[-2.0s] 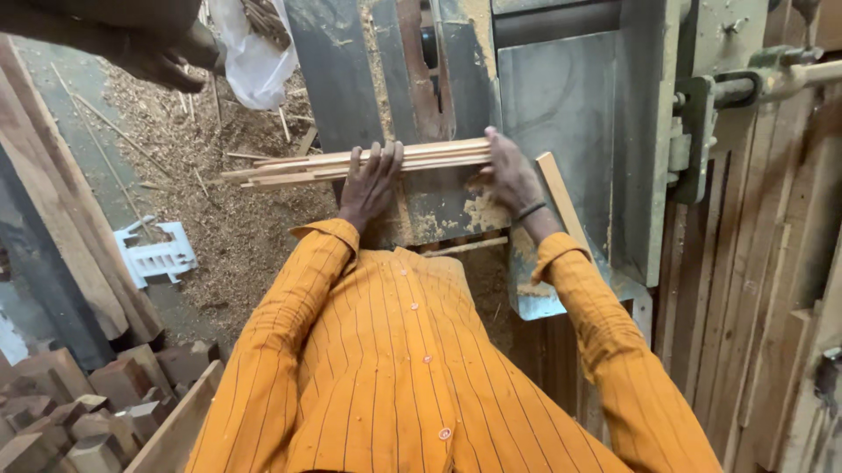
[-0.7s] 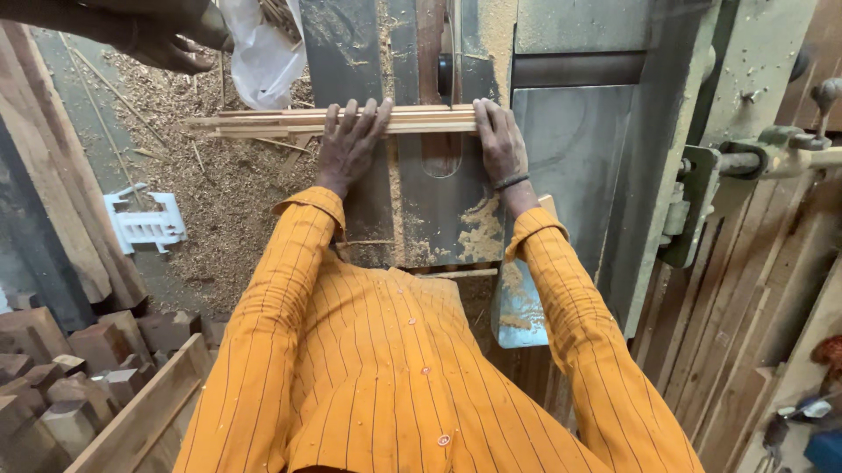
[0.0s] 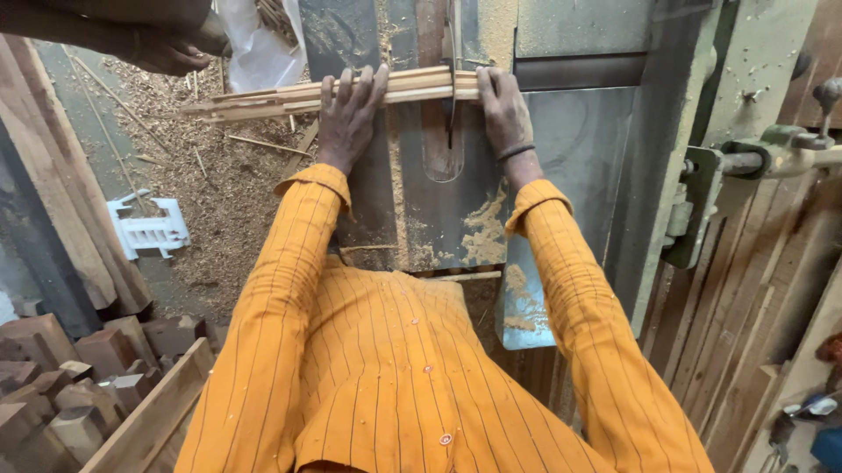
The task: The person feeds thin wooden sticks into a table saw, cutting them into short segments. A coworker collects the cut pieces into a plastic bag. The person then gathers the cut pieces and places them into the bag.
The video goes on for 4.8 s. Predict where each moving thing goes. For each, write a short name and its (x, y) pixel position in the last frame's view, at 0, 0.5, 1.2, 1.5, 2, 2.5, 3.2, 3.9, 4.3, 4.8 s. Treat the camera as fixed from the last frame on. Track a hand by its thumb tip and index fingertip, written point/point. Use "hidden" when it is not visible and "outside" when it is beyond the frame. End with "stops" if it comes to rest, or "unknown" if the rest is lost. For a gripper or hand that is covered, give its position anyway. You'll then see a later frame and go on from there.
bundle of long thin wooden sticks: (335, 95) (311, 185) (315, 221) (328, 206) (362, 161) (369, 139) (364, 111) (315, 204) (315, 214) (329, 200)
bunch of short wooden segments: (468, 85) (463, 197) (368, 123) (343, 89) hidden hidden hidden hidden hidden hidden
bunch of short wooden segments: hidden hidden hidden hidden hidden hidden hidden (455, 196) (360, 137) (327, 58)
left hand: (359, 100)/(383, 64) (348, 191)/(365, 169) (363, 235)/(372, 214) (378, 222)/(386, 200) (415, 173)/(426, 146) (407, 147)/(418, 118) (403, 117)/(418, 85) (375, 224)/(387, 203) (375, 241)/(387, 222) (394, 228)/(406, 206)
right hand: (488, 91)/(479, 62) (473, 208)/(470, 182) (364, 149)/(366, 104) (460, 203)/(460, 180) (484, 176)/(478, 152) (485, 143)/(479, 113) (484, 113)/(479, 81) (469, 202)/(466, 181) (370, 146)/(358, 118) (445, 205)/(444, 182)

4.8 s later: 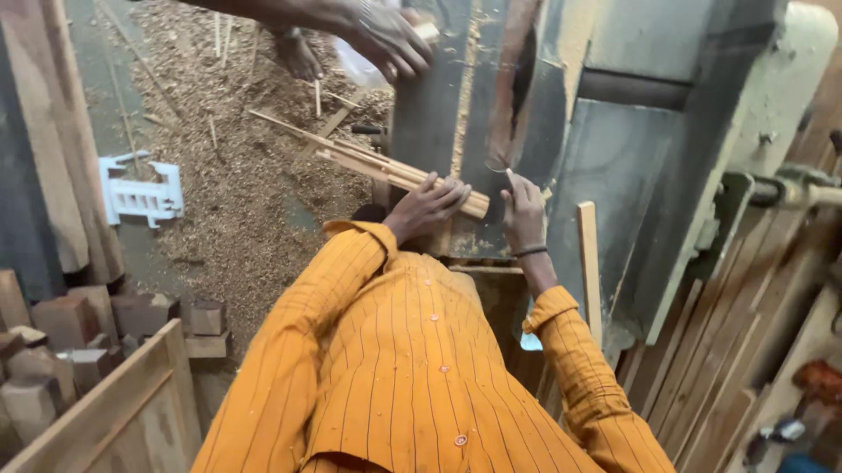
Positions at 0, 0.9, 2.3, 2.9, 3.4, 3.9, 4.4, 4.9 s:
bundle of long thin wooden sticks: (388, 171) (446, 158) (458, 73) (395, 188) (398, 191) (451, 178) (465, 181) (475, 130)
bunch of short wooden segments: hidden hidden (535, 93) (485, 189) (438, 89) (436, 51) hidden hidden
left hand: (448, 208)/(466, 186) (461, 170)/(484, 149) (484, 85)/(502, 55) (425, 207)/(442, 185) (429, 214)/(442, 194) (482, 202)/(497, 183) (473, 193)/(495, 171) (476, 140)/(495, 116)
right hand: (505, 191)/(510, 168) (529, 196)/(534, 170) (559, 105)/(560, 72) (501, 202)/(502, 176) (448, 107)/(454, 65) (510, 218)/(522, 189) (526, 215)/(533, 189) (545, 153)/(547, 126)

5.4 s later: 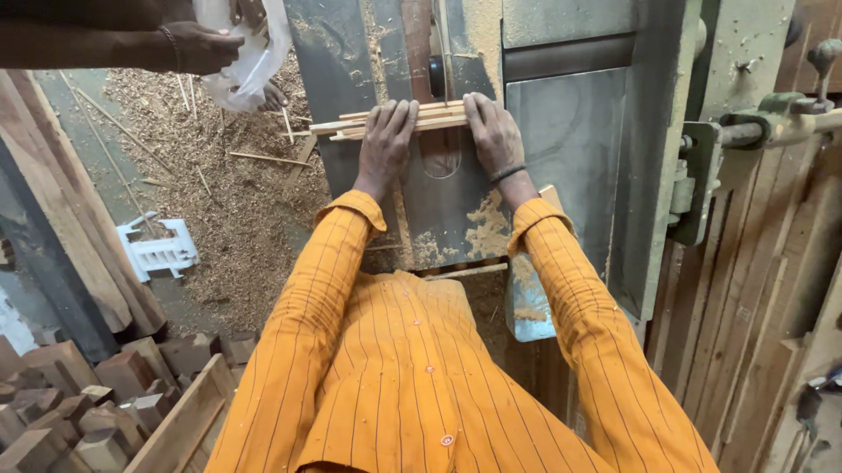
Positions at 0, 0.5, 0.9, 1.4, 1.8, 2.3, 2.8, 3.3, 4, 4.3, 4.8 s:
bundle of long thin wooden sticks: (395, 121) (386, 92) (349, 158) (355, 226) (359, 223) (410, 200) (407, 200) (407, 154) (406, 125) (408, 120) (408, 111)
bunch of short wooden segments: hidden (457, 82) (475, 160) (349, 134) (353, 118) hidden hidden hidden hidden hidden hidden
left hand: (403, 130)/(413, 100) (398, 99)/(408, 66) (373, 169)/(381, 141) (375, 242)/(386, 223) (382, 236)/(392, 214) (433, 211)/(447, 187) (401, 210)/(415, 184) (402, 166)/(413, 135) (403, 139)/(412, 107) (403, 136)/(412, 105) (401, 125)/(411, 95)
right hand: (477, 121)/(468, 93) (474, 89)/(464, 60) (492, 173)/(487, 145) (369, 138)/(352, 109) (416, 178)/(420, 150) (470, 219)/(461, 195) (472, 219)/(463, 194) (474, 162)/(468, 134) (479, 125)/(468, 96) (481, 125)/(469, 96) (479, 112)/(468, 83)

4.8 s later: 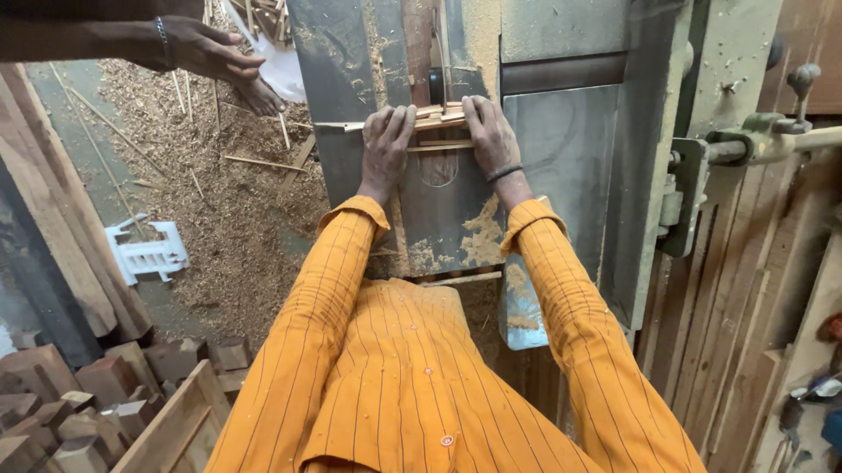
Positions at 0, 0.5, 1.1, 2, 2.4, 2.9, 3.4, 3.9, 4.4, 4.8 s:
bundle of long thin wooden sticks: (408, 120) (390, 111) (382, 184) (391, 231) (392, 234) (383, 226) (350, 206) (335, 190) (345, 197) (322, 202)
bunch of short wooden segments: hidden (457, 98) (472, 169) (350, 112) hidden hidden hidden hidden hidden hidden
flat thin wooden strip: (441, 147) (441, 147) (440, 202) (444, 248) (428, 263) (428, 261) (432, 195) (425, 162) (428, 160) (421, 159)
left hand: (401, 134)/(411, 105) (399, 119)/(410, 92) (388, 202)/(402, 177) (401, 247)/(414, 232) (402, 247)/(414, 230) (389, 241)/(403, 221) (359, 212)/(363, 193) (348, 191)/(344, 173) (360, 198)/(359, 181) (335, 202)/(333, 184)
right hand: (476, 123)/(467, 95) (476, 108)/(467, 79) (487, 177)/(484, 154) (388, 154)/(386, 122) (464, 253)/(458, 235) (463, 250)/(461, 243) (470, 185)/(466, 180) (465, 146)/(461, 140) stops

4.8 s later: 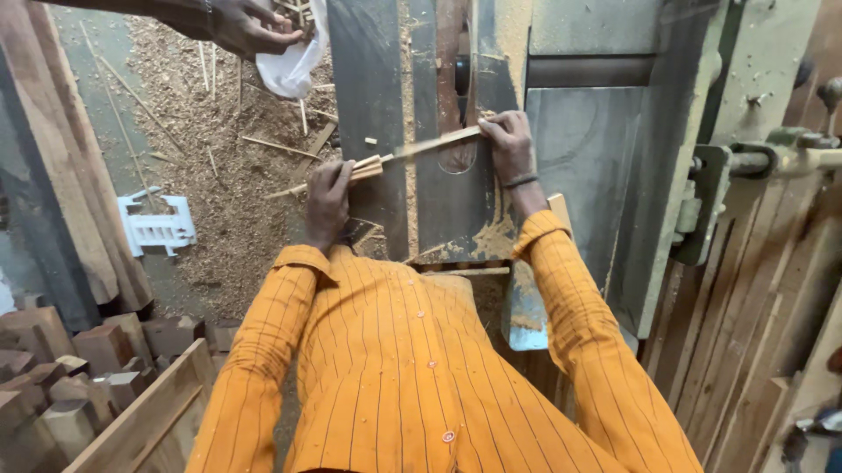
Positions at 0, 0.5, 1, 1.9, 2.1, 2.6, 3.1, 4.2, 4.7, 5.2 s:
bundle of long thin wooden sticks: (335, 176) (402, 204) (404, 204) (407, 219) (401, 217) (406, 215) stops
flat thin wooden strip: (438, 142) (434, 124) (434, 118) (421, 112) (421, 112) (425, 110) (439, 130) (467, 149) (458, 119) (456, 114)
left hand: (348, 178)/(348, 159) (410, 216)/(425, 200) (408, 215)/(425, 198) (414, 236)/(431, 221) (415, 236)/(432, 225) (417, 235)/(433, 222) stops
right hand: (487, 131)/(483, 122) (479, 127)/(477, 119) (479, 114)/(478, 110) (445, 190)/(437, 182) (403, 164)/(394, 152) (387, 132)/(378, 116) (439, 155)/(441, 149) (494, 156)/(498, 145) (488, 121)/(491, 119) (489, 115)/(490, 113)

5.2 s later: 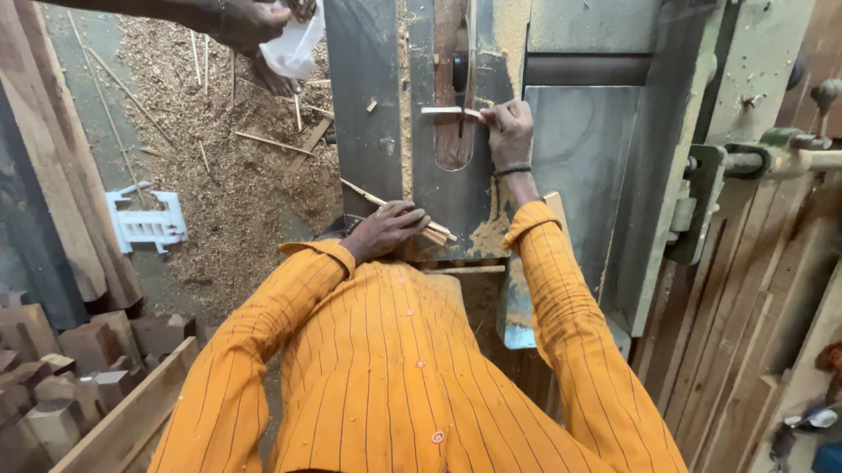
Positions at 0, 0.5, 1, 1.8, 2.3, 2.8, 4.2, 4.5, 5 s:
bundle of long thin wooden sticks: (405, 217) (403, 214) (394, 206) (417, 215) (420, 217) (413, 215) (411, 220) (412, 219) (425, 176)
flat thin wooden strip: (453, 110) (435, 112) (393, 119) hidden hidden hidden hidden hidden hidden
left hand: (408, 230)/(427, 215) (409, 231)/(428, 218) (413, 233)/(430, 221) (425, 246)/(437, 213) (428, 241)/(441, 213) (419, 242)/(438, 211) (399, 229)/(424, 210) (403, 229)/(425, 208) (416, 185)/(435, 166)
right hand: (485, 112)/(487, 110) (444, 179)/(443, 174) (381, 134)/(379, 108) (472, 234)/(477, 214) (462, 237)/(466, 224) (461, 239)/(456, 218) (457, 245)/(454, 218) (458, 244)/(454, 216) (472, 196)/(470, 172)

